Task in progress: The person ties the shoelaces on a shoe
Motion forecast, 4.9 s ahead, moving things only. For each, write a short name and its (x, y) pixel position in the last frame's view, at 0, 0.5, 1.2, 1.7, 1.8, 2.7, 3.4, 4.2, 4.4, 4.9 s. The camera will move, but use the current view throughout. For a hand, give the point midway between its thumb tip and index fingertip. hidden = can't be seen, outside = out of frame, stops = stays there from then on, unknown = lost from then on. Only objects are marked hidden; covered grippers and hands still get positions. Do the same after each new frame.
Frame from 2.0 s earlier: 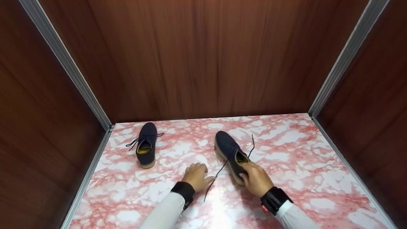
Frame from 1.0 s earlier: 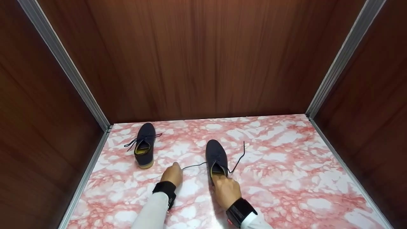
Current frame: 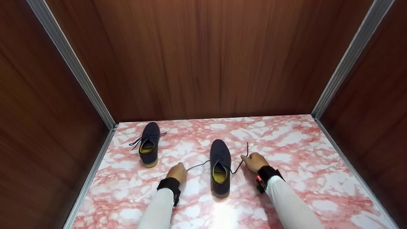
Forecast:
left hand: (188, 169) (188, 167) (189, 160) (205, 166) (205, 166) (203, 171) (203, 170) (201, 152) (206, 146) (212, 139)
right hand: (248, 159) (244, 162) (249, 164) (246, 164) (245, 164) (249, 165) (249, 164) (247, 152) (249, 146) (248, 135)

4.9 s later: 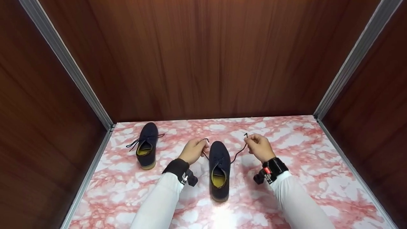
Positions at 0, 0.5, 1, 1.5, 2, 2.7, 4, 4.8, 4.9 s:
left hand: (210, 142) (224, 139) (223, 153) (218, 150) (227, 157) (222, 152) (216, 149) stops
right hand: (248, 138) (248, 132) (248, 132) (244, 131) (217, 125) (230, 162) (245, 159) (227, 146) (224, 146)

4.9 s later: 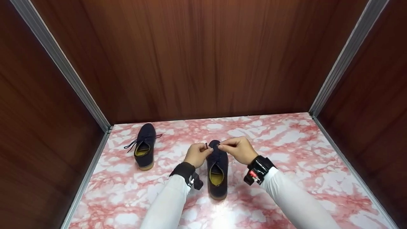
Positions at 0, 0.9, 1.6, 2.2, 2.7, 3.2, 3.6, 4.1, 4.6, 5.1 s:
left hand: (214, 149) (211, 151) (208, 152) (209, 154) (210, 154) (210, 154) (209, 155) (209, 155) (208, 155) (210, 150)
right hand: (222, 144) (215, 153) (213, 157) (226, 154) (224, 158) (223, 159) (226, 159) (240, 153) (250, 143) (237, 135)

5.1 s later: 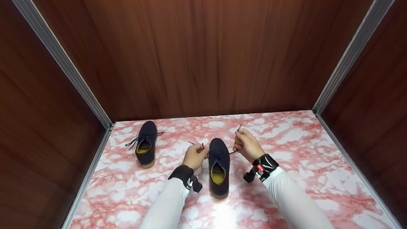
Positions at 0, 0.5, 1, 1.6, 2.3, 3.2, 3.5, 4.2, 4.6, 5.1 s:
left hand: (211, 148) (211, 136) (201, 137) (196, 144) (206, 160) (206, 156) (204, 151) (202, 147) (205, 145) (206, 149)
right hand: (239, 133) (228, 140) (234, 134) (260, 136) (256, 145) (256, 145) (256, 143) (253, 137) (251, 134) (250, 135)

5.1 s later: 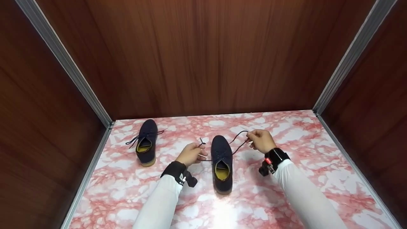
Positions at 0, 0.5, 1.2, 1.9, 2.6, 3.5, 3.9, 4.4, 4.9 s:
dark shoelace: (222, 156) (222, 157) (214, 156) (212, 160) (211, 156) (212, 156) (214, 155) (214, 154) (220, 157)
left hand: (207, 148) (212, 150) (209, 150) (208, 153) (206, 163) (209, 168) (207, 164) (208, 152) (220, 156)
right hand: (251, 134) (244, 130) (221, 141) (219, 160) (220, 155) (221, 149) (227, 150) (229, 148) (230, 148)

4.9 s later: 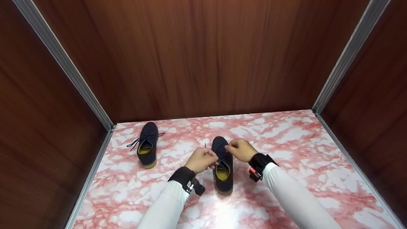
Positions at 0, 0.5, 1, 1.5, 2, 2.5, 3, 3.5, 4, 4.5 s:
left hand: (220, 157) (219, 157) (219, 145) (223, 147) (222, 148) (220, 148) (217, 151) (216, 152) (220, 155) (221, 155)
right hand: (230, 148) (229, 148) (228, 149) (226, 150) (230, 150) (228, 163) (229, 161) (233, 158) (234, 157) (229, 153)

